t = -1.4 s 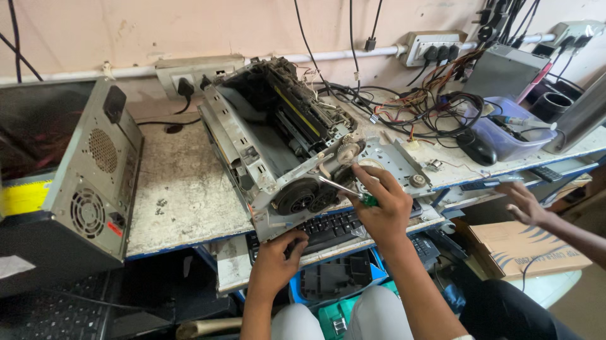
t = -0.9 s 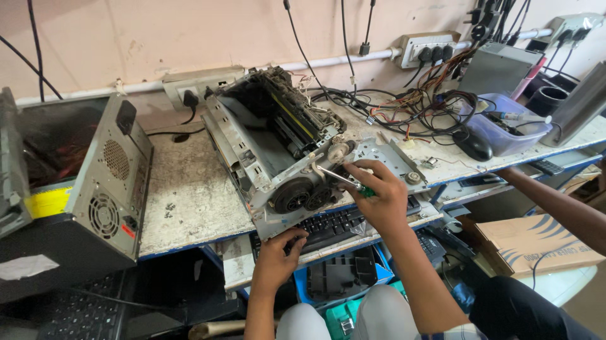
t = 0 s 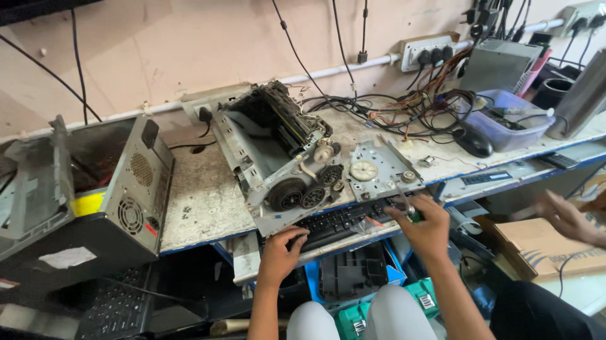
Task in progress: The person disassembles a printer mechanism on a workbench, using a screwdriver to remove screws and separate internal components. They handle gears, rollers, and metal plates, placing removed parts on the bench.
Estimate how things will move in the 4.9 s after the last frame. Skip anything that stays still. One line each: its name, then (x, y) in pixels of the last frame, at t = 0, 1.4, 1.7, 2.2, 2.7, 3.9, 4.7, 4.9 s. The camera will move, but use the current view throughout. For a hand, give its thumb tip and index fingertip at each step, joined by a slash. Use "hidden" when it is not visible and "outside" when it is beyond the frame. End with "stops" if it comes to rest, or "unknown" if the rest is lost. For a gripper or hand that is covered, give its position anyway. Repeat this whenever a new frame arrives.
green-handled screwdriver: (409, 208) (503, 231) (447, 205) (384, 188) (372, 181) (376, 195) (378, 205) (378, 206)
metal side plate with large white gear: (381, 170) (428, 210) (383, 204) (327, 199) (319, 193) (319, 201) (334, 203) (333, 206)
left hand: (306, 238)/(306, 231) (308, 243)/(306, 237) (281, 241)/(277, 237) (274, 239)/(270, 239) (291, 246)/(285, 244) (292, 257)/(289, 255) (343, 172)/(339, 168) (343, 174)/(338, 168)
right hand: (388, 210)/(399, 197) (479, 214)/(480, 202) (420, 205)/(421, 205) (365, 197)/(361, 186) (350, 189)/(353, 177) (353, 201)/(359, 188) (354, 212)/(361, 198) (354, 213)/(361, 199)

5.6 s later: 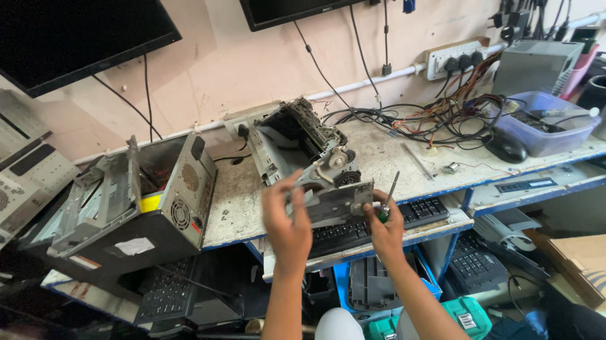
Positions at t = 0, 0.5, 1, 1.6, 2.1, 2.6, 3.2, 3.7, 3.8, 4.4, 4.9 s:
green-handled screwdriver: (388, 200) (385, 188) (384, 185) (385, 175) stops
metal side plate with large white gear: (338, 205) (331, 196) (329, 193) stops
left hand: (299, 189)/(299, 184) (306, 245)/(304, 244) (305, 246)/(306, 241) (308, 247)/(305, 239) (311, 244)/(312, 243) (313, 247)/(313, 246) (318, 248)/(319, 250) (317, 249)/(319, 247) (317, 249)/(316, 244) (318, 248)/(320, 248) (319, 251)/(321, 250)
right hand: (364, 205)/(369, 194) (360, 191)/(365, 182) (360, 190)/(364, 181) (360, 185)/(363, 176) (362, 183)/(366, 183) (361, 186)/(366, 189) stops

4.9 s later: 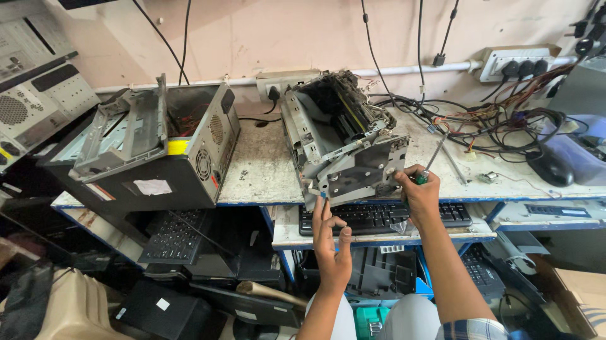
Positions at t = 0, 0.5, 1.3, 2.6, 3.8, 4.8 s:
green-handled screwdriver: (427, 167) (429, 168) (431, 167) (420, 169) (438, 277) (389, 186)
metal side plate with large white gear: (363, 170) (364, 171) (363, 173) (354, 171) (390, 165) (362, 171)
left hand: (347, 226)/(347, 226) (354, 227)/(352, 226) (357, 230)/(356, 228) (357, 238)/(354, 236) (381, 148)/(376, 144) (340, 211)/(335, 207)
right hand: (395, 173)/(401, 178) (398, 173)/(403, 176) (397, 173)/(403, 176) (391, 173)/(398, 179) (426, 267)/(423, 268) (366, 191)/(413, 161)

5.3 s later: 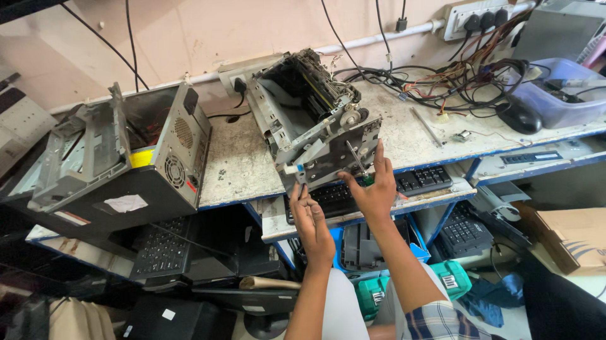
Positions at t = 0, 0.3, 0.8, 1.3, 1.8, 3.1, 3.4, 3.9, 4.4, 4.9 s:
green-handled screwdriver: (362, 167) (359, 167) (355, 168) (354, 171) (354, 170) (347, 175) stops
left hand: (314, 206)/(319, 202) (314, 207)/(320, 206) (317, 208)/(322, 206) (316, 208)/(319, 206) (322, 202)/(318, 202) (291, 193)/(285, 192) (283, 182)/(279, 177) (289, 193)/(281, 190) (313, 215)/(308, 213) (320, 207)/(315, 208)
right hand: (338, 174)/(382, 139) (337, 175)/(380, 138) (337, 176)/(379, 139) (345, 175)/(381, 133) (350, 175)/(378, 132) (338, 174)/(371, 138) stops

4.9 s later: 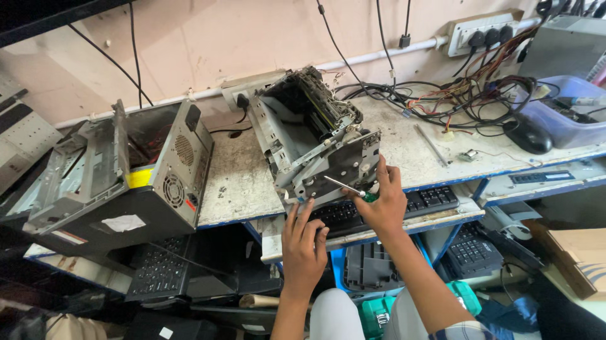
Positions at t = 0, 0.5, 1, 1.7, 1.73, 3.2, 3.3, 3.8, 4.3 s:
green-handled screwdriver: (354, 191) (358, 192) (358, 188) (359, 191) (359, 192) (394, 232) (391, 236) (384, 240) hidden
metal side plate with large white gear: (338, 170) (342, 173) (343, 172) (348, 175) (348, 175) (366, 215) (366, 215) (365, 216) (360, 223)
left hand: (326, 227)/(322, 229) (330, 237)/(327, 236) (335, 239)/(331, 238) (328, 240)/(326, 239) (328, 241)/(326, 240) (351, 259)/(347, 255) (354, 259)/(349, 254) (361, 253)/(359, 253) (366, 247)/(364, 235)
right hand: (345, 191)/(380, 153) (345, 192)/(380, 157) (345, 190)/(379, 155) (348, 192)/(381, 161) (349, 193)/(382, 162) (377, 221)/(390, 199) (376, 225)/(387, 205) (371, 231)/(385, 208) (392, 249)/(399, 241)

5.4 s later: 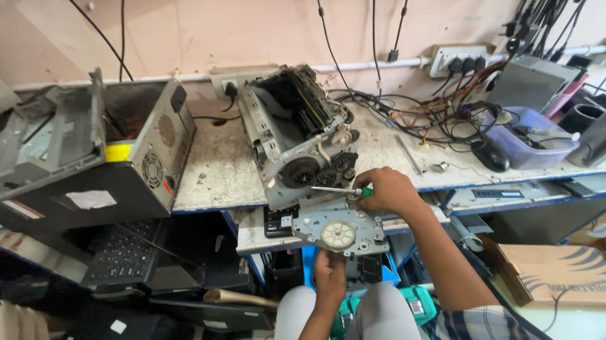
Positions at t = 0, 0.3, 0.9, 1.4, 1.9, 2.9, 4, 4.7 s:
green-handled screwdriver: (350, 191) (349, 193) (351, 195) (356, 175) (360, 182) (370, 329) outside outside
small cream gear: (353, 197) (352, 195) (350, 190) (347, 186) (345, 211) (314, 210) stops
left hand: (341, 251)/(340, 237) (343, 252)/(341, 237) (348, 254)/(344, 238) (347, 253)/(344, 238) (347, 251)/(342, 236) (332, 246)/(328, 232) (335, 245)/(323, 231) (338, 250)/(327, 237)
right hand: (356, 210)/(357, 190) (356, 207)/(354, 191) (354, 206)/(352, 191) (353, 184)/(351, 178) (358, 202)/(353, 196) (370, 318)/(363, 327) outside outside

